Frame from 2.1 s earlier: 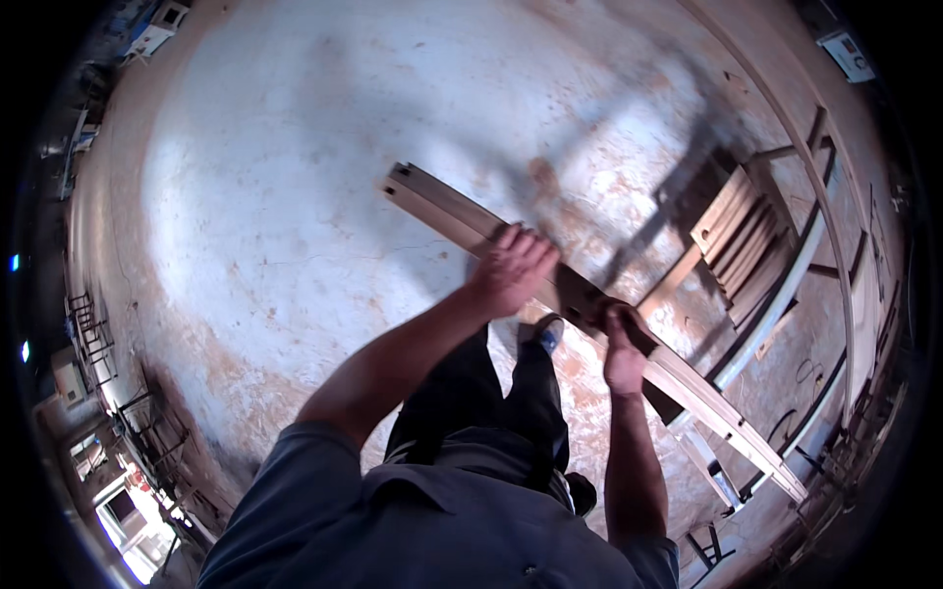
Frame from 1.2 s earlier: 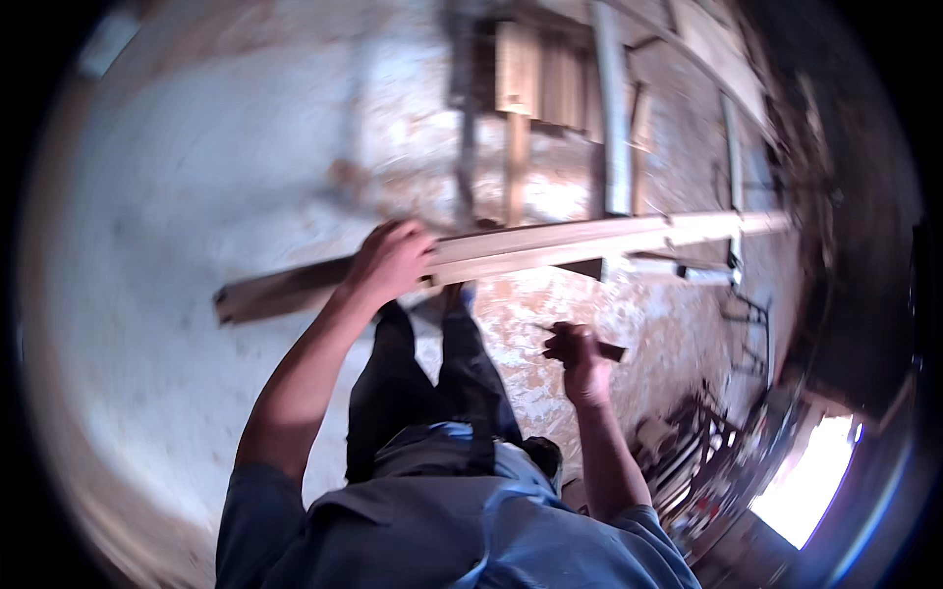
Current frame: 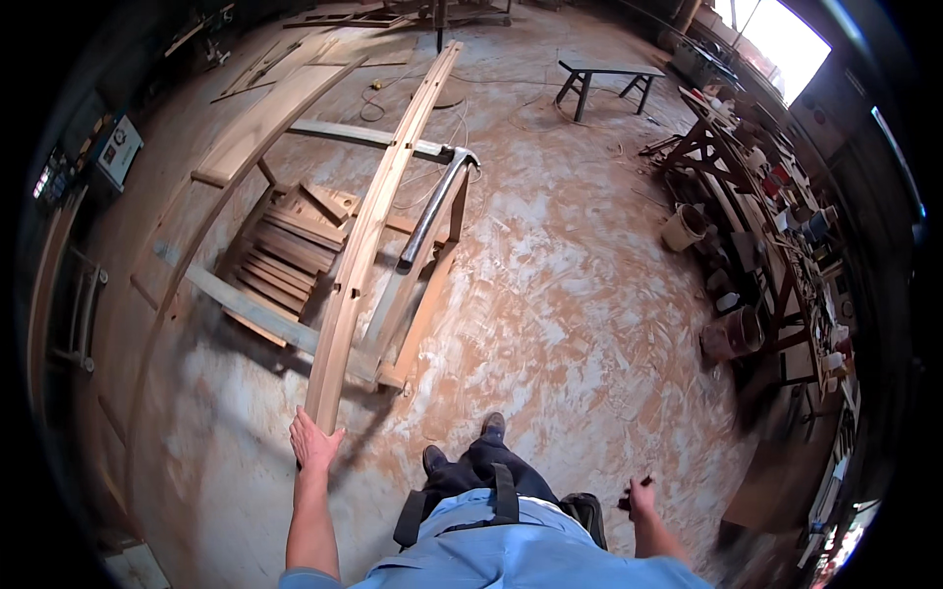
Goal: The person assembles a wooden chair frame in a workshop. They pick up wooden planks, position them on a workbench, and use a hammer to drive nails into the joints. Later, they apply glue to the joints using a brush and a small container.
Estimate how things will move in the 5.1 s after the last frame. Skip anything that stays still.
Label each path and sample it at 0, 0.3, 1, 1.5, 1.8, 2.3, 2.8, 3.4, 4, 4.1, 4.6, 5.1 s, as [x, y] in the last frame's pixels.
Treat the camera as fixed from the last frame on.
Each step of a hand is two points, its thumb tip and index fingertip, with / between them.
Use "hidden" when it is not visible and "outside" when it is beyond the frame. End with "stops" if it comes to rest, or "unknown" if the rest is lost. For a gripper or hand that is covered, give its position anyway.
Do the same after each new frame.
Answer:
pair of long mortised wooden rails: [354, 265] [362, 221] [419, 114] stops
wood-handled chisel: [638, 490] [630, 490] [725, 304] [765, 258] [758, 228] [761, 196] [753, 189] [768, 187] hidden hidden hidden hidden
white plastic glue cup: [782, 219] [782, 219] [782, 219] [782, 219] [782, 219] [782, 219] [782, 219] [784, 222] [791, 209] [787, 204] [738, 197] [685, 162]
thin dark glue brush: hidden hidden hidden hidden hidden [789, 229] [789, 229] [789, 229] [787, 226] [784, 221] [750, 195] [690, 154]
left hand: [336, 432]/[297, 409] [321, 438]/[290, 419] [546, 281]/[539, 278] [738, 270]/[733, 271] [746, 234]/[743, 236] [755, 203]/[752, 205] [749, 194]/[744, 193] [781, 218]/[773, 218] [783, 206]/[780, 205] [780, 204]/[777, 204] [736, 207]/[735, 211] [681, 170]/[682, 179]
right hand: [631, 476]/[630, 483] [624, 482]/[623, 487] [703, 322]/[708, 309] [744, 268]/[750, 259] [760, 258]/[765, 255] [771, 292]/[772, 295] [779, 280]/[779, 284] [781, 271]/[779, 274] [795, 232]/[792, 233] [790, 225]/[787, 224] [753, 199]/[751, 197] [690, 160]/[686, 160]

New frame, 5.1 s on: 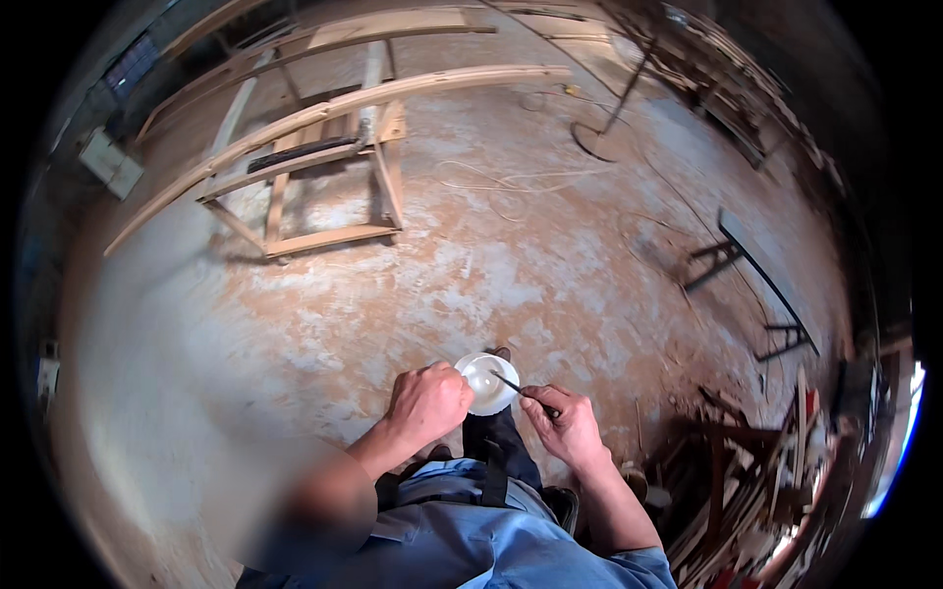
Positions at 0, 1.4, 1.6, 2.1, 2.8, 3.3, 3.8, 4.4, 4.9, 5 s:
white plastic glue cup: [485, 383] [520, 58] [523, 55] [524, 56] [524, 79] [519, 83] [517, 85] [515, 91] stops
thin dark glue brush: [525, 393] [551, 53] [558, 46] [570, 51] [554, 47] [549, 50] [559, 54] [553, 62] [558, 57] [562, 54]
left hand: [466, 382]/[452, 391] [505, 53]/[500, 56] [510, 49]/[506, 51] [512, 50]/[509, 51] [514, 68]/[513, 68] [508, 72]/[507, 73] [506, 74]/[504, 74] [503, 79]/[502, 79] [505, 86]/[504, 84] [508, 90]/[506, 85]
right hand: [525, 402]/[526, 394] [555, 57]/[552, 64] [567, 49]/[561, 58] [587, 53]/[581, 60] [553, 50]/[557, 61] [554, 58]/[553, 59] [563, 63]/[561, 61] [556, 71]/[553, 67] [562, 66]/[560, 64] [566, 62]/[564, 62]

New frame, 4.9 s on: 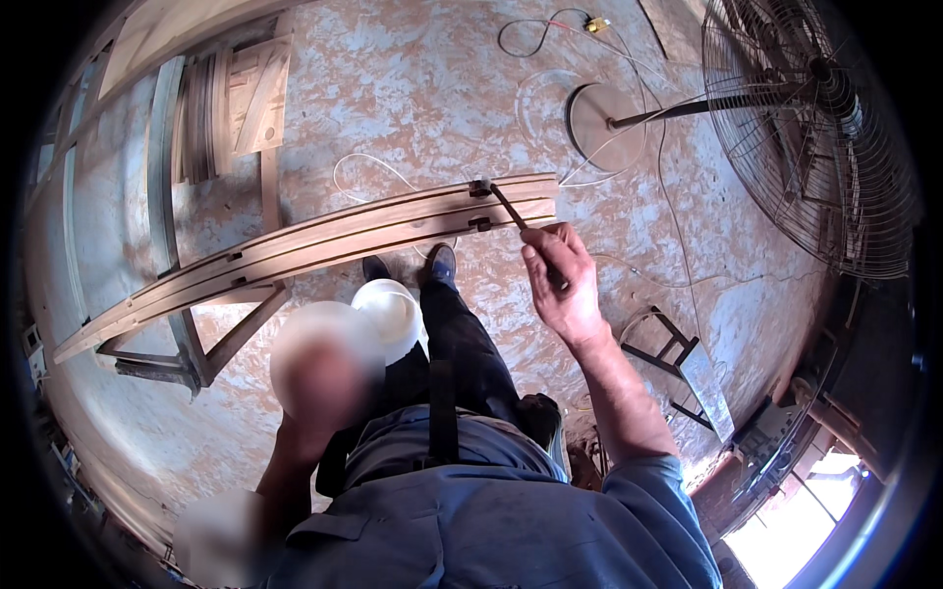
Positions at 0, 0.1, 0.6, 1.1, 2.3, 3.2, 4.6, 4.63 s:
white plastic glue cup: [386, 318] [390, 318] [396, 304] [410, 287] [391, 296] [386, 306] stops
thin dark glue brush: [525, 230] [538, 234] [468, 347] [494, 318] [522, 253] [510, 277] stops
left hand: [351, 359]/[346, 356] [357, 361]/[352, 350] [393, 330]/[381, 311] [388, 339]/[384, 310] [353, 341]/[352, 327] [360, 348]/[352, 332] stops
right hand: [526, 254]/[525, 240] [541, 251]/[540, 239] [476, 362]/[481, 351] [499, 329]/[503, 320] [517, 260]/[523, 254] [507, 303]/[510, 288] stops

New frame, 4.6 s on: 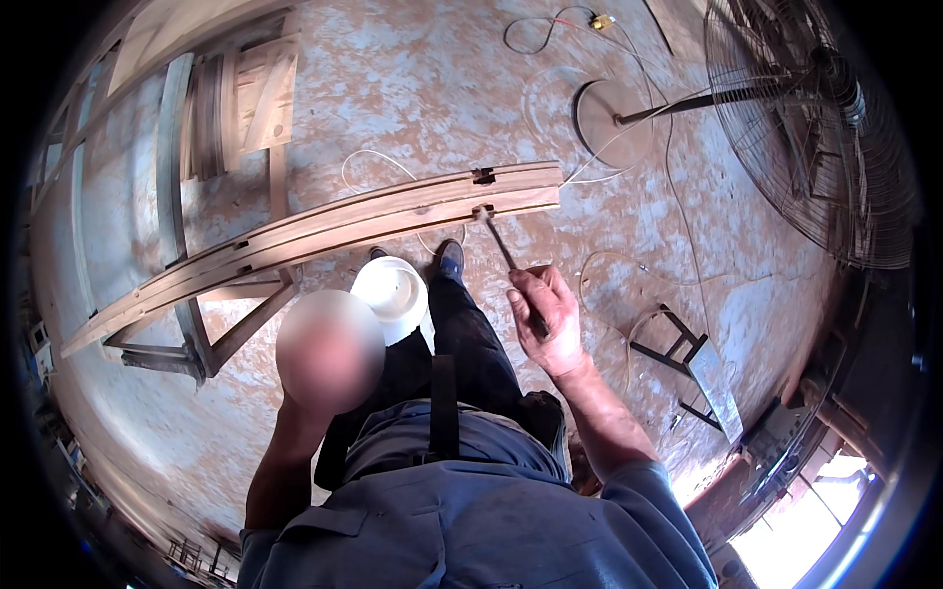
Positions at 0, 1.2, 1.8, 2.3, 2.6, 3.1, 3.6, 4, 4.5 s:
white plastic glue cup: [389, 297] [196, 334] [190, 329] [202, 337] [208, 340] [209, 347] [205, 341] [207, 342] [217, 342]
thin dark glue brush: [513, 269] [264, 326] [282, 277] [260, 293] [274, 278] [260, 241] [262, 274] [258, 217] [242, 271]
left hand: [363, 338]/[354, 321] [194, 363]/[183, 338] [190, 362]/[173, 352] [200, 367]/[181, 350] [205, 373]/[188, 357] [190, 370]/[193, 379] [191, 364]/[189, 377] [192, 363]/[191, 378] [202, 367]/[202, 380]
right hand: [509, 294]/[511, 277] [263, 318]/[275, 325] [286, 267]/[295, 282] [249, 300]/[265, 290] [267, 281]/[281, 278] [238, 228]/[270, 244] [253, 274]/[270, 277] [239, 199]/[272, 216] [235, 278]/[239, 268]

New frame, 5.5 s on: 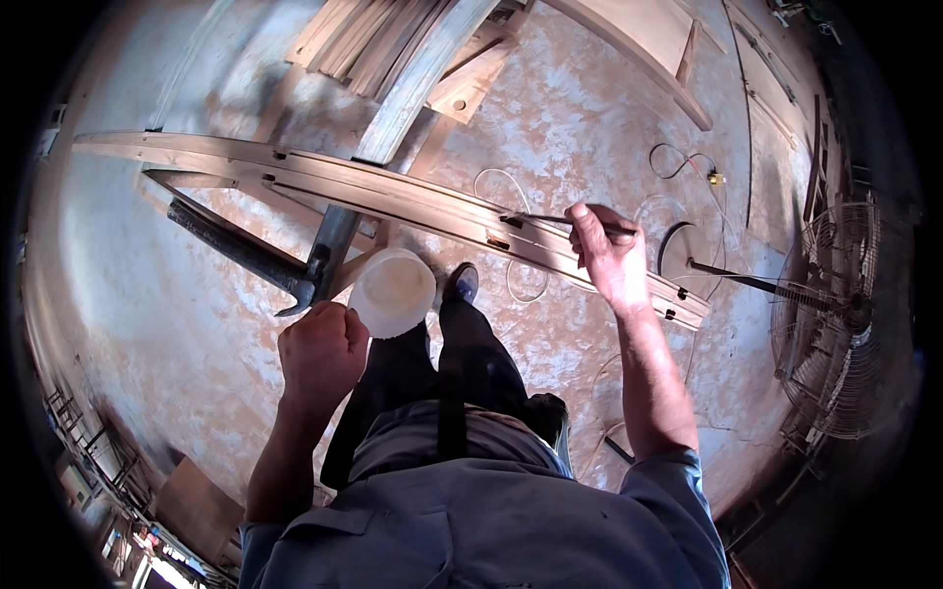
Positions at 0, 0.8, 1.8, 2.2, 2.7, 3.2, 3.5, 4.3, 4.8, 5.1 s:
white plastic glue cup: [392, 292] [301, 287] [226, 226] [214, 236] [205, 281] [207, 287] [207, 291] [208, 293] [209, 293] [205, 286]
thin dark glue brush: [572, 222] [470, 293] [315, 187] [312, 164] [279, 191] [283, 180] [290, 181] [271, 171] [294, 150] [313, 145]
left hand: [351, 313]/[341, 333] [278, 310]/[273, 294] [224, 269]/[201, 228] [193, 273]/[190, 275] [187, 307]/[190, 323] [190, 313]/[193, 329] [190, 316]/[193, 332] [193, 318]/[194, 336] [193, 318]/[194, 335] [187, 312]/[189, 328]
right hand: [575, 204]/[569, 225] [498, 313]/[477, 307] [319, 170]/[330, 175] [309, 171]/[313, 164] [280, 195]/[271, 189] [282, 183]/[279, 174] [288, 184]/[291, 172] [263, 176]/[271, 170] [289, 157]/[296, 149] [313, 156]/[313, 150]

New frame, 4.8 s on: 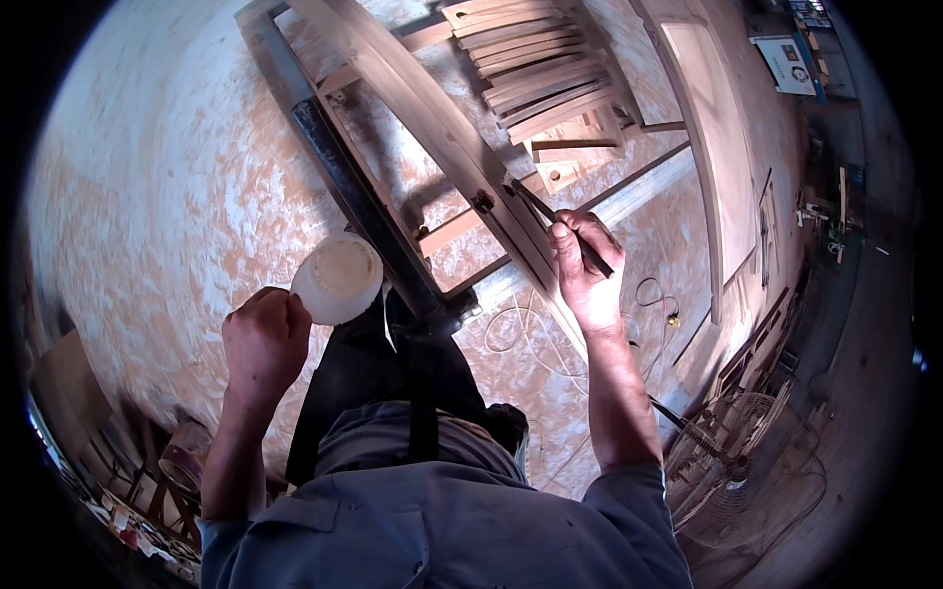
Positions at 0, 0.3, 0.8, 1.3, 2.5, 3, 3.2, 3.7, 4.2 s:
white plastic glue cup: [337, 278] [344, 271] [352, 268] [351, 269] [349, 276] [344, 272] [338, 254] [260, 154] [203, 67]
thin dark glue brush: [560, 225] [557, 220] [545, 214] [560, 217] [548, 202] [552, 213] [594, 263] [297, 209] [289, 78]
left hand: [293, 296]/[286, 319] [296, 289]/[289, 312] [301, 286]/[294, 304] [303, 288]/[292, 311] [299, 294]/[291, 317] [293, 289]/[284, 315] [284, 267]/[272, 292] [209, 165]/[194, 178] [167, 73]/[149, 94]
right hand: [553, 228]/[557, 222] [552, 231]/[551, 222] [539, 217]/[540, 207] [555, 216]/[558, 212] [541, 196]/[542, 195] [554, 208]/[556, 208] [578, 249]/[571, 247] [281, 213]/[289, 201] [297, 59]/[292, 76]

